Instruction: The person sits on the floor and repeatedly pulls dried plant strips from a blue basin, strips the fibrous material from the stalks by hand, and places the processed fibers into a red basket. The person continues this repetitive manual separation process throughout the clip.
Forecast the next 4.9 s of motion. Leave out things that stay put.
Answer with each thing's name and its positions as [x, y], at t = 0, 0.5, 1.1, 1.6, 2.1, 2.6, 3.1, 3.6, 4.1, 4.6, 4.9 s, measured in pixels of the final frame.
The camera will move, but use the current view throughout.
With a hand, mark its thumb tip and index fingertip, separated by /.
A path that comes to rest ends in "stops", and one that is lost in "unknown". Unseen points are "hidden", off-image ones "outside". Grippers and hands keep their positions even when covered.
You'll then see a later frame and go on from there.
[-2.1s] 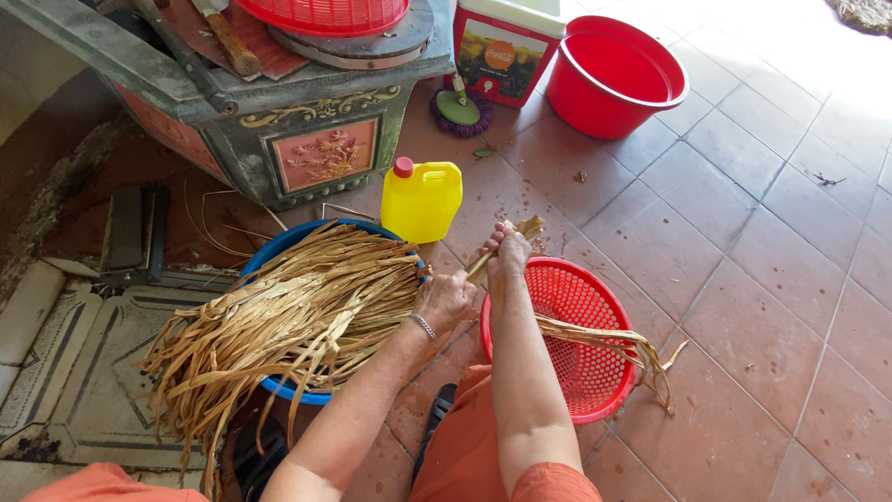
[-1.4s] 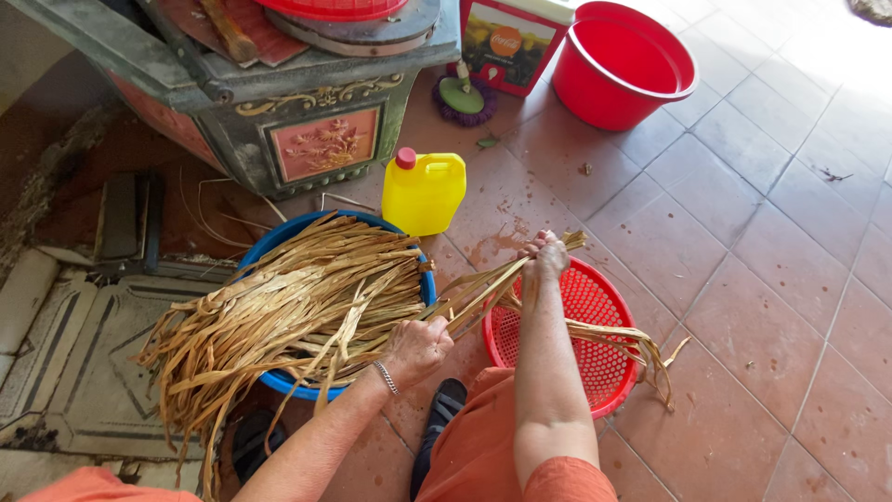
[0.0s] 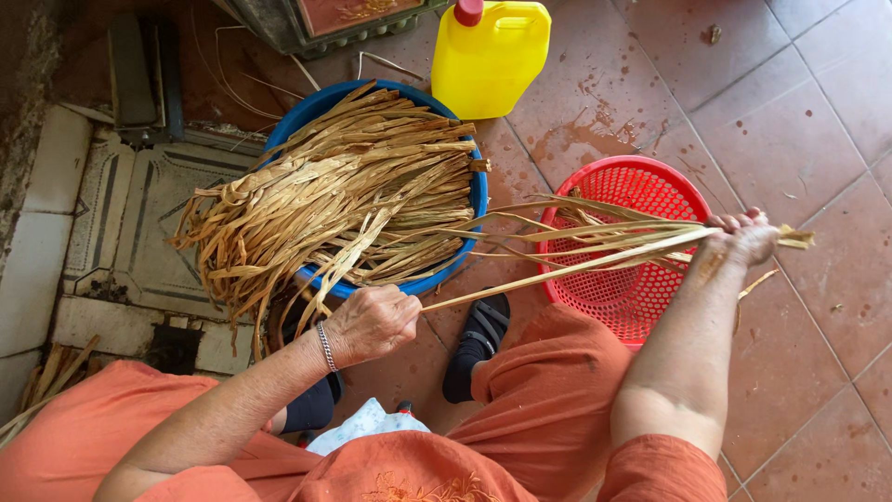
thick bundle of dried plant strips: [634, 243] [664, 235] [617, 183] [505, 198] [479, 172] [443, 188] [441, 195] [480, 167] [520, 183] [558, 193] [609, 181]
left hand: [412, 318]/[401, 318] [365, 277]/[363, 272] [381, 205]/[378, 201] [408, 127]/[412, 125] [387, 150]/[398, 154] [411, 131]/[418, 133] [423, 131]/[434, 147] [456, 175]/[456, 198] [437, 230]/[432, 241] [383, 254]/[372, 260] [334, 258]/[334, 237]
right hand: [767, 211]/[762, 205] [841, 211]/[824, 209] [742, 123]/[704, 121] [487, 120]/[479, 129] [500, 89]/[508, 84] [418, 130]/[427, 107] [427, 110]/[418, 115] [541, 78]/[526, 90] [637, 103]/[617, 111] [720, 141]/[698, 140] [755, 137]/[739, 130]

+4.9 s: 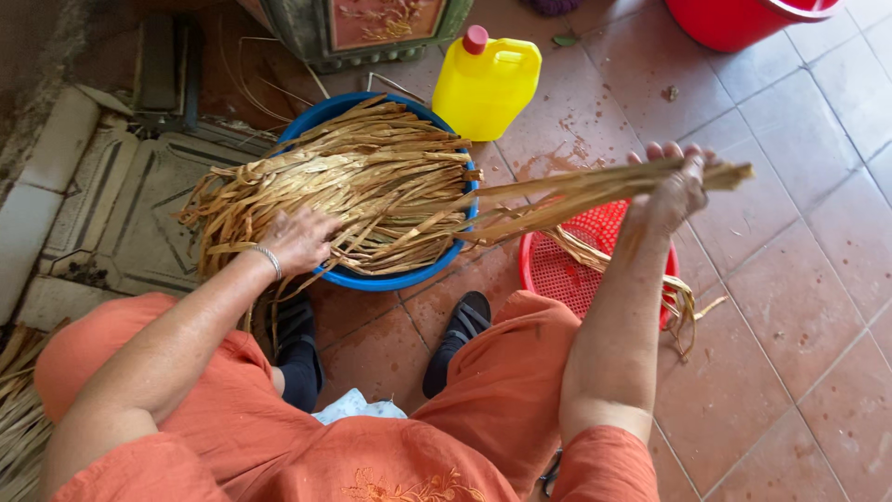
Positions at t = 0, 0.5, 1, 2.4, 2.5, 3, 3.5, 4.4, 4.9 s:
thick bundle of dried plant strips: [585, 191] [497, 142] [535, 105] [402, 247] [415, 238] [433, 190] [457, 160] [369, 225] [422, 175]
left hand: [332, 245]/[334, 228] [496, 220]/[488, 161] [314, 109]/[300, 103] [347, 232]/[351, 204] [367, 231]/[366, 192] [435, 200]/[434, 181] [324, 199]/[322, 189] [361, 236]/[355, 203] [447, 196]/[443, 155]
right hand: [703, 158]/[690, 152] [615, 17]/[588, 51] [830, 35]/[768, 70] [409, 176]/[412, 177] [427, 162]/[426, 166] [523, 92]/[507, 108] [583, 102]/[583, 99] [394, 218]/[391, 204] [444, 111]/[436, 123]

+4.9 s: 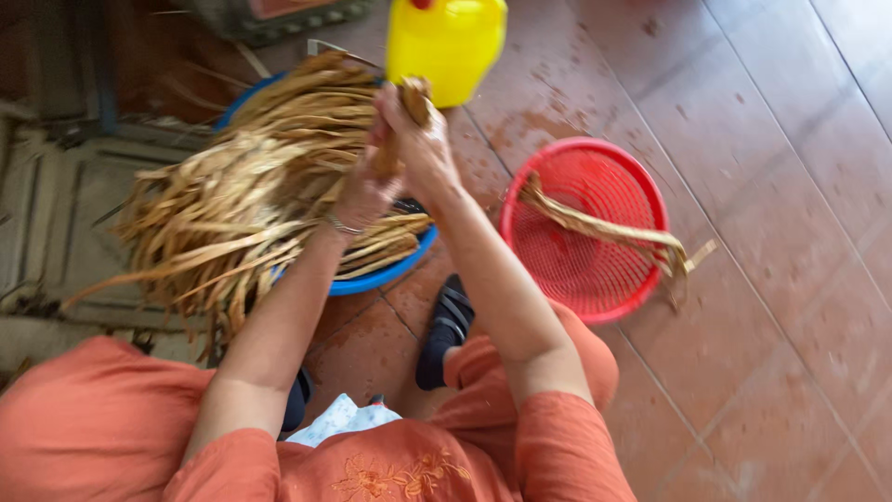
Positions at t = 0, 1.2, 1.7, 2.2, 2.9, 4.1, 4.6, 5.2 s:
thick bundle of dried plant strips: [379, 165] [792, 151] [695, 210] [631, 213] [622, 228] [596, 214] [582, 247] [582, 247]
thin bundle of dried plant strips: [606, 230] [606, 230] [606, 230] [606, 230] [604, 242] [588, 226] hidden hidden
left hand: [413, 181]/[401, 137] [312, 204]/[305, 187] [329, 220]/[327, 216] [338, 240]/[338, 235] [368, 247]/[371, 241] [488, 259]/[491, 239] [359, 210]/[347, 197] [383, 219]/[385, 209]
right hand: [392, 89]/[386, 104] outside [614, 160]/[622, 159] [542, 204]/[551, 167] [542, 211]/[543, 210] [498, 199]/[538, 143] [461, 190]/[460, 156] [415, 163]/[392, 173]

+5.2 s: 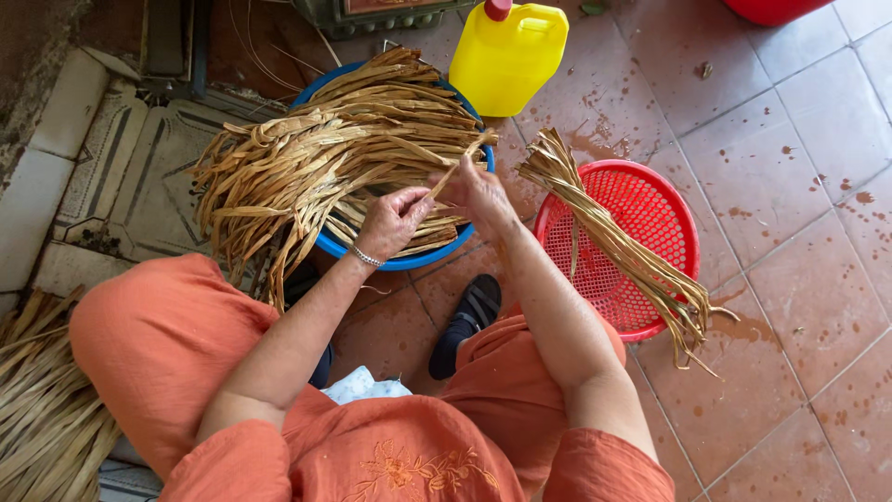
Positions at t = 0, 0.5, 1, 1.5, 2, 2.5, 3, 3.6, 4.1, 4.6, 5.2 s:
small bunch of dried plant strips: [446, 179] [437, 166] [484, 152] [510, 187] [537, 193] [597, 180] [618, 143] [493, 149] [519, 162] [576, 157] [568, 172]
left hand: [430, 203]/[432, 195] [441, 155]/[450, 156] [476, 160]/[476, 181] [454, 228]/[449, 250] [401, 261]/[396, 267] [365, 196]/[374, 191] [404, 225]/[402, 225] [475, 150]/[472, 151] [538, 107]/[535, 114] [555, 179]/[549, 188] [489, 225]/[482, 228]
right hand: [467, 157]/[443, 165] [447, 143]/[429, 140] [517, 99]/[502, 109] [610, 78]/[605, 81] [682, 113]/[675, 106] [713, 127]/[698, 120] [752, 129]/[725, 94] [500, 92]/[489, 89] [564, 81]/[539, 84] [673, 91]/[656, 99] [683, 110]/[667, 112]

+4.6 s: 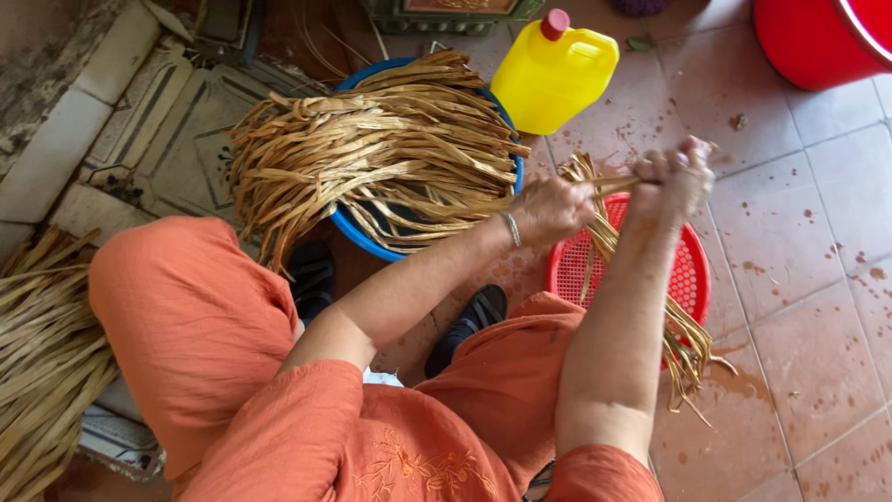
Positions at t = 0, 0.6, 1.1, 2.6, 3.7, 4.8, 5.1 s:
small bunch of dried plant strips: [606, 184] [596, 198] [613, 226] hidden [555, 176] [569, 178] [606, 216]
left hand: [582, 202]/[575, 210] [510, 236]/[503, 238] [487, 260]/[480, 261] [398, 206]/[407, 195] [509, 156]/[517, 138] [520, 205]/[513, 210] [493, 232]/[481, 234]
right hand: [713, 135]/[695, 141] [719, 156]/[704, 155] [747, 204]/[740, 201] unknown

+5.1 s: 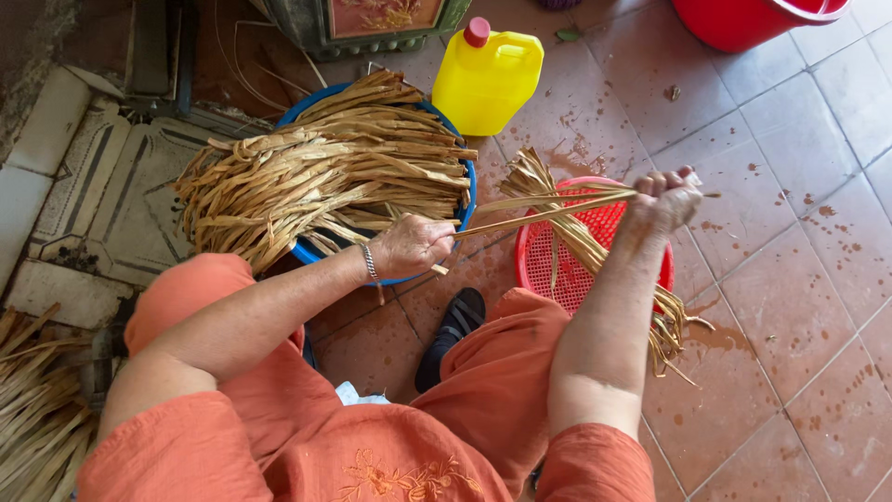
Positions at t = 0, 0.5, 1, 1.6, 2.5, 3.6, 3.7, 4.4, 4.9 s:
small bunch of dried plant strips: [557, 205] [593, 234] [615, 211] [572, 193] [465, 171] [526, 163] [532, 172] [606, 237] [602, 253]
left hand: [451, 239]/[441, 243] [378, 256]/[373, 253] [395, 221]/[397, 219] [450, 168]/[445, 165] [451, 115]/[455, 127] [503, 181]/[501, 190] [505, 193]/[503, 200] [501, 267]/[490, 268] [464, 290]/[456, 288]
right hand: [693, 169]/[687, 166] [768, 231]/[757, 223] [759, 190]/[730, 179] [615, 119]/[613, 121] [464, 103]/[449, 104] [594, 109]/[586, 110] [611, 123]/[609, 119] [725, 215]/[718, 211] [741, 243]/[734, 235]

